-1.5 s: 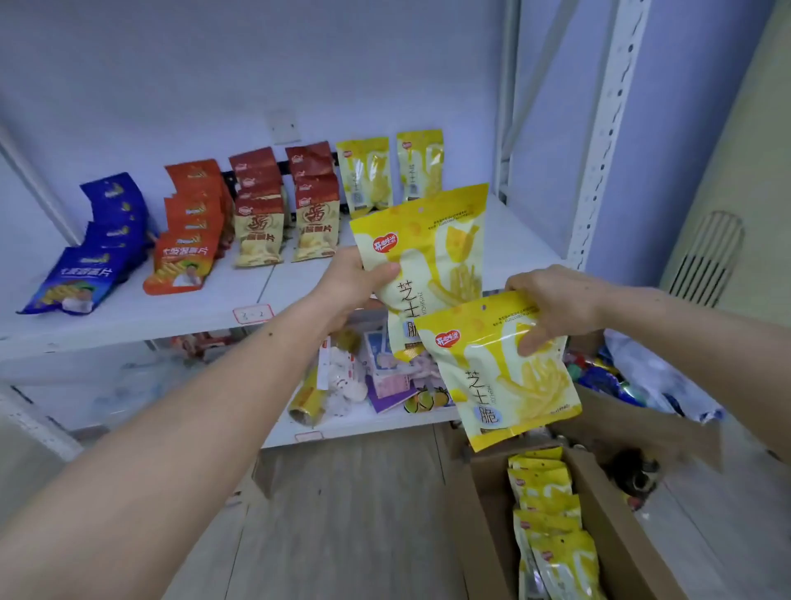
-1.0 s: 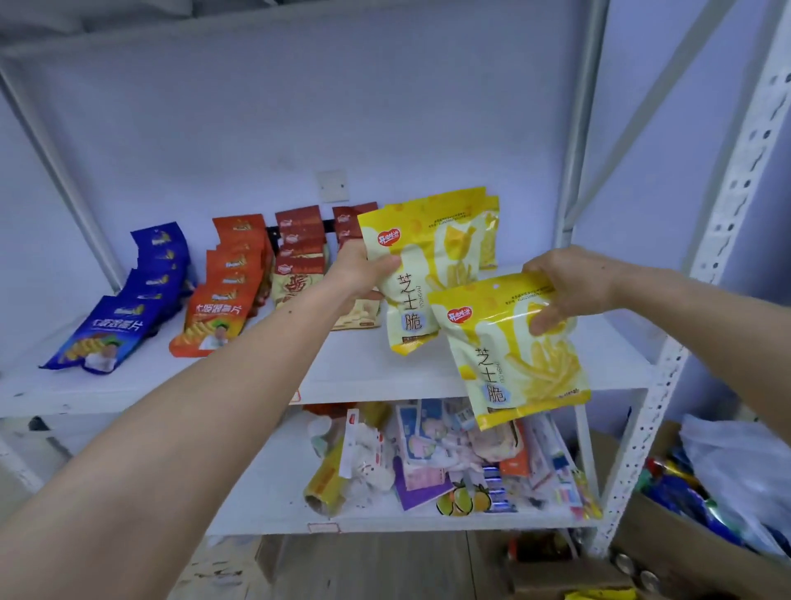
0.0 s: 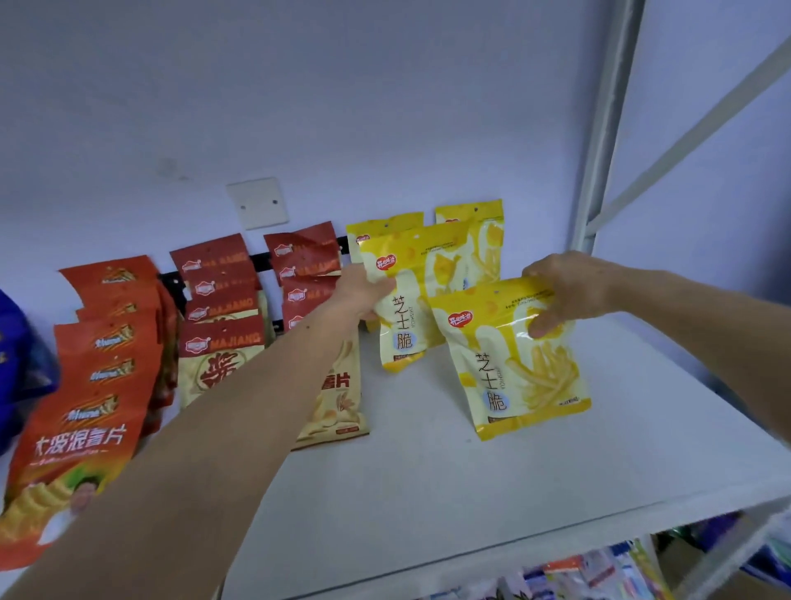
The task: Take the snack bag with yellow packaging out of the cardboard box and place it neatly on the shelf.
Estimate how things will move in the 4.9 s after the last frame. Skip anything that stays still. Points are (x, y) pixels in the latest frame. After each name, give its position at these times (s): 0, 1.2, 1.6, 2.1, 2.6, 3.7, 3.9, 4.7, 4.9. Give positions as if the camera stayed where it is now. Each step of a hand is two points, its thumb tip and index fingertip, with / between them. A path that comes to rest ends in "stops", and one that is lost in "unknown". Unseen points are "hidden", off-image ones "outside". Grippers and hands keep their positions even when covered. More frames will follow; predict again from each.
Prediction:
yellow snack bag: (418, 287) (394, 288) (386, 287) stops
yellow snack bag: (509, 356) (488, 315) (490, 294) (478, 269) (477, 269) (482, 278) stops
left hand: (394, 281)/(391, 282) (387, 277)/(361, 230) (439, 289)/(420, 247) (466, 319)/(465, 271) (474, 326)/(477, 279) (458, 323)/(471, 279) (458, 337)/(466, 295) (566, 480)/(550, 447) (646, 537)/(623, 497)
right hand: (527, 337)/(537, 302) (493, 289)/(489, 254) (497, 273)/(503, 248) (486, 252)/(496, 217) (490, 253)/(513, 250) (522, 281)/(533, 272) (536, 306)/(539, 293) (681, 476)/(663, 451) (750, 534)/(732, 503)

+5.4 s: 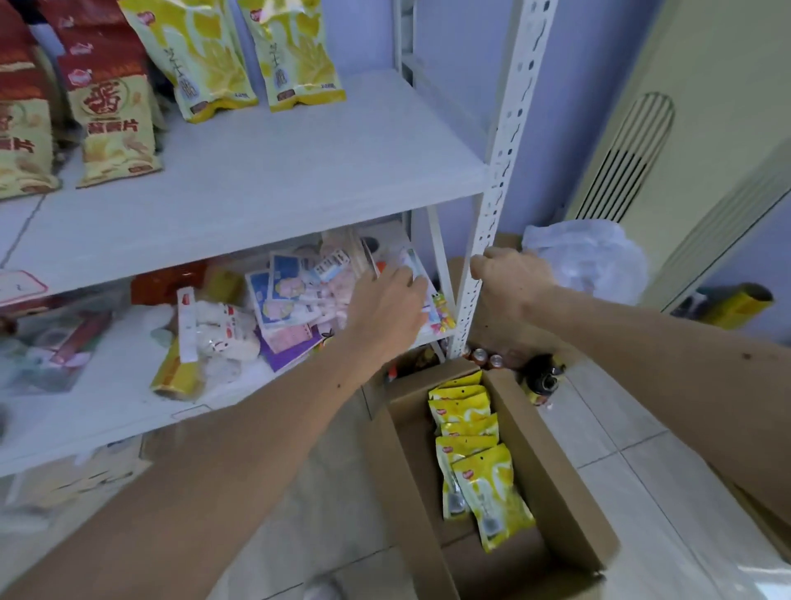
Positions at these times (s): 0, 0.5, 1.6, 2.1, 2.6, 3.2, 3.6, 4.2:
yellow snack bag: (493, 496) (493, 496) (489, 492) (488, 493) (498, 476) (522, 430) (507, 378) (387, 191)
yellow snack bag: (455, 460) (455, 460) (455, 460) (458, 460) (459, 443) (437, 372) (376, 298) (217, 144)
left hand: (425, 300)/(417, 275) (445, 426)/(432, 403) (465, 504)/(445, 483) (462, 503)/(440, 475) (462, 479)/(448, 463) (438, 418)/(425, 392) (372, 372)/(362, 339) (209, 218)/(203, 185)
right hand: (492, 279)/(480, 266) (504, 392)/(495, 375) (499, 507)/(508, 461) (492, 507)/(507, 453) (505, 490)/(521, 446) (533, 449)/(555, 395) (515, 411)/(562, 320) (375, 214)/(437, 95)

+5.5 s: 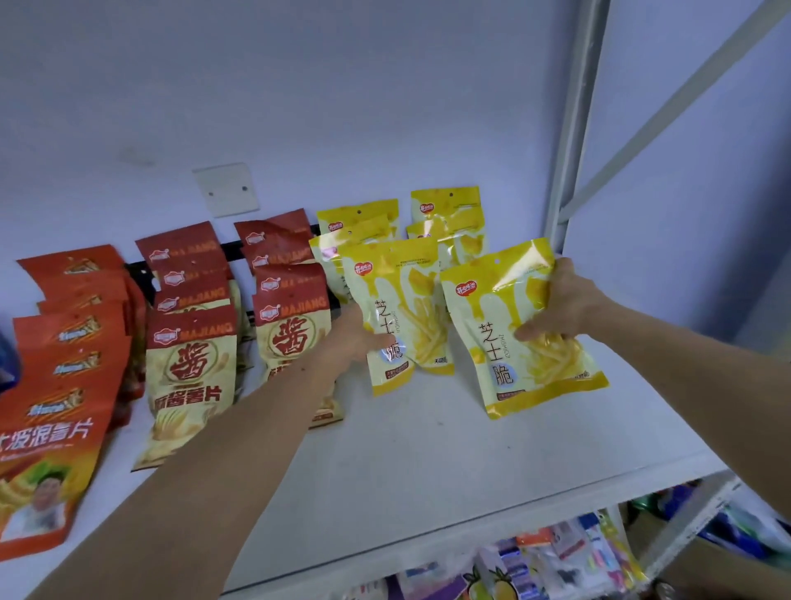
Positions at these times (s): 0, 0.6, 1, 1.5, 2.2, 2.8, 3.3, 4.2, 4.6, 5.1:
yellow snack bag: (519, 328) (488, 304) (486, 300) (485, 299) (472, 288) (476, 288) (469, 294) stops
yellow snack bag: (398, 313) (381, 317) (382, 317) (376, 313) stops
left hand: (396, 339)/(381, 309) (366, 324)/(359, 302) (406, 335)/(377, 299) (379, 349)/(396, 300) (458, 343)/(459, 291) (459, 342)/(463, 289) (455, 347)/(457, 300) (438, 355)/(439, 309) (442, 412)/(438, 377) (518, 536)/(513, 507)
right hand: (514, 339)/(549, 273) (484, 307)/(506, 265) (480, 301)/(504, 256) (477, 292)/(509, 260) (466, 279)/(495, 256) (474, 274)/(507, 248) (474, 297)/(497, 265) (501, 311)/(510, 284) (542, 390)/(535, 369) (643, 524)/(617, 495)

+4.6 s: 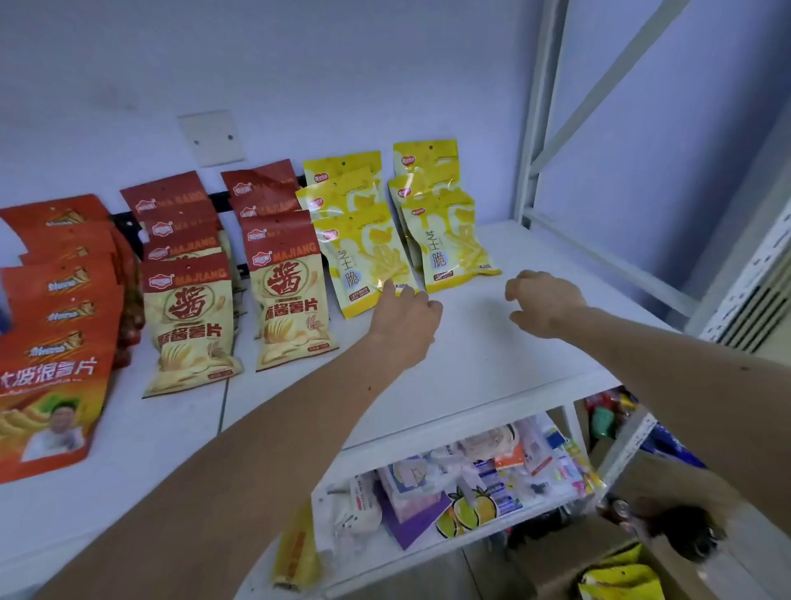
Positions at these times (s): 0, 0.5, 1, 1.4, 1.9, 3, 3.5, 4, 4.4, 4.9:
yellow snack bag: hidden outside outside outside outside outside outside outside outside (674, 591)
left hand: (430, 328)/(425, 300) (496, 411)/(492, 392) (682, 522)/(675, 498) outside outside outside outside outside/(577, 590) outside (660, 570)/(647, 558)
right hand: (515, 307)/(509, 292) (595, 397)/(576, 381) outside/(770, 494) outside outside outside outside outside outside outside

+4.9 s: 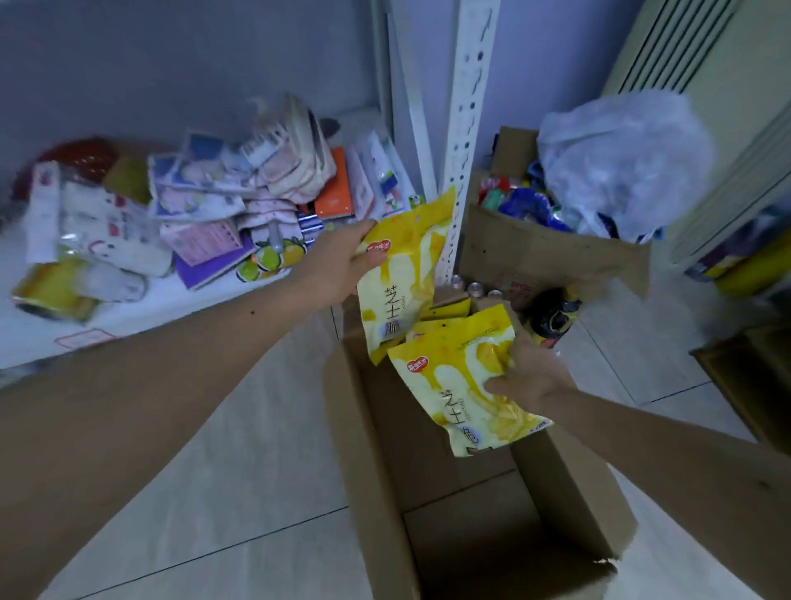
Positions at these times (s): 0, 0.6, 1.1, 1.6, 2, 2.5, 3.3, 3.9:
yellow snack bag: (467, 381) (216, 176) hidden outside outside outside outside outside
yellow snack bag: (403, 275) hidden hidden hidden outside outside outside outside
right hand: (483, 380)/(506, 343) (238, 151)/(312, 62) unknown

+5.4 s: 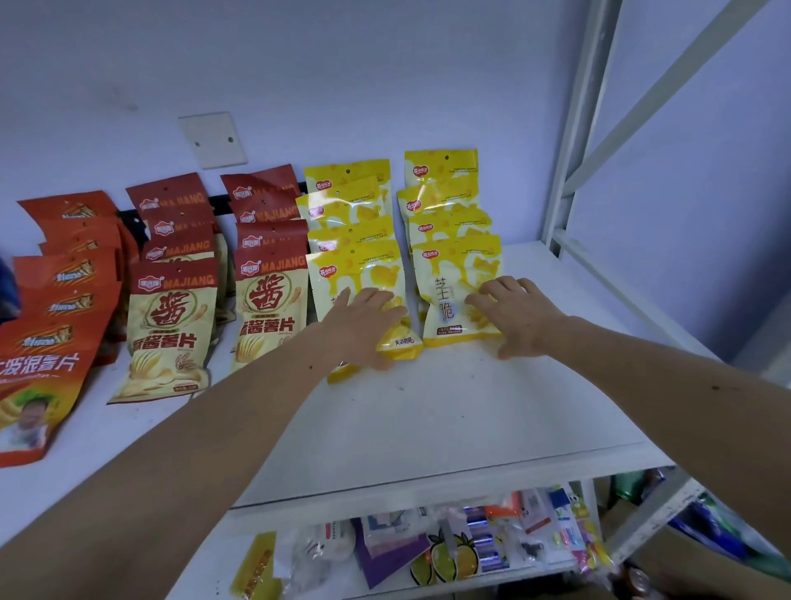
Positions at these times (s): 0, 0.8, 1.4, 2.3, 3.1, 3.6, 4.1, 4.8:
left hand: (389, 362)/(403, 305) (496, 564)/(524, 500) outside outside outside outside outside outside
right hand: (496, 353)/(467, 296) (666, 588)/(637, 509) outside outside outside outside outside outside

